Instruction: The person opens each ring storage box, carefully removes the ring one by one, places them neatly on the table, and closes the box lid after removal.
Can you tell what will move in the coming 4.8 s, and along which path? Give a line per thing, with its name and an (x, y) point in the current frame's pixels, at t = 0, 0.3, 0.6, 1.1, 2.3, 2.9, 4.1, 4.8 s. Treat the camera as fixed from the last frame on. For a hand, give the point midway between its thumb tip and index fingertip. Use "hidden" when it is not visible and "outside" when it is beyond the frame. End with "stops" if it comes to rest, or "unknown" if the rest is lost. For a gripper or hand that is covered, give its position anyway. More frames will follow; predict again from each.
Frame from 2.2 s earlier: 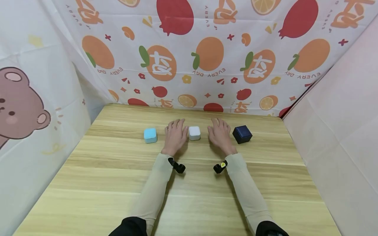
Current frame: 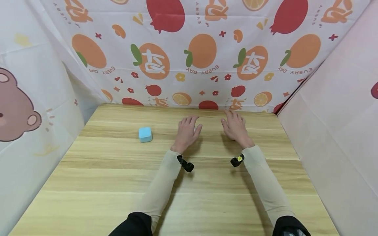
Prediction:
left hand: (190, 121) (193, 121) (197, 123) (203, 125) (214, 127) (219, 131) (224, 133) (226, 133)
right hand: (214, 114) (217, 114) (221, 114) (226, 115) (233, 115) (235, 118) (234, 124) (234, 125)

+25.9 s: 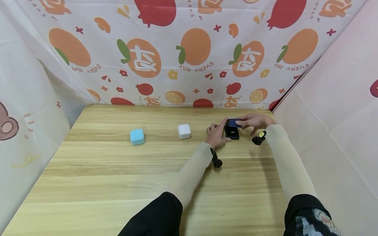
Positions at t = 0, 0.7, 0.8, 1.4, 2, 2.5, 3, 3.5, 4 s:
right hand: (226, 121) (226, 118) (227, 117) (228, 113) (228, 118) (229, 126) (230, 132) (228, 135) (227, 133)

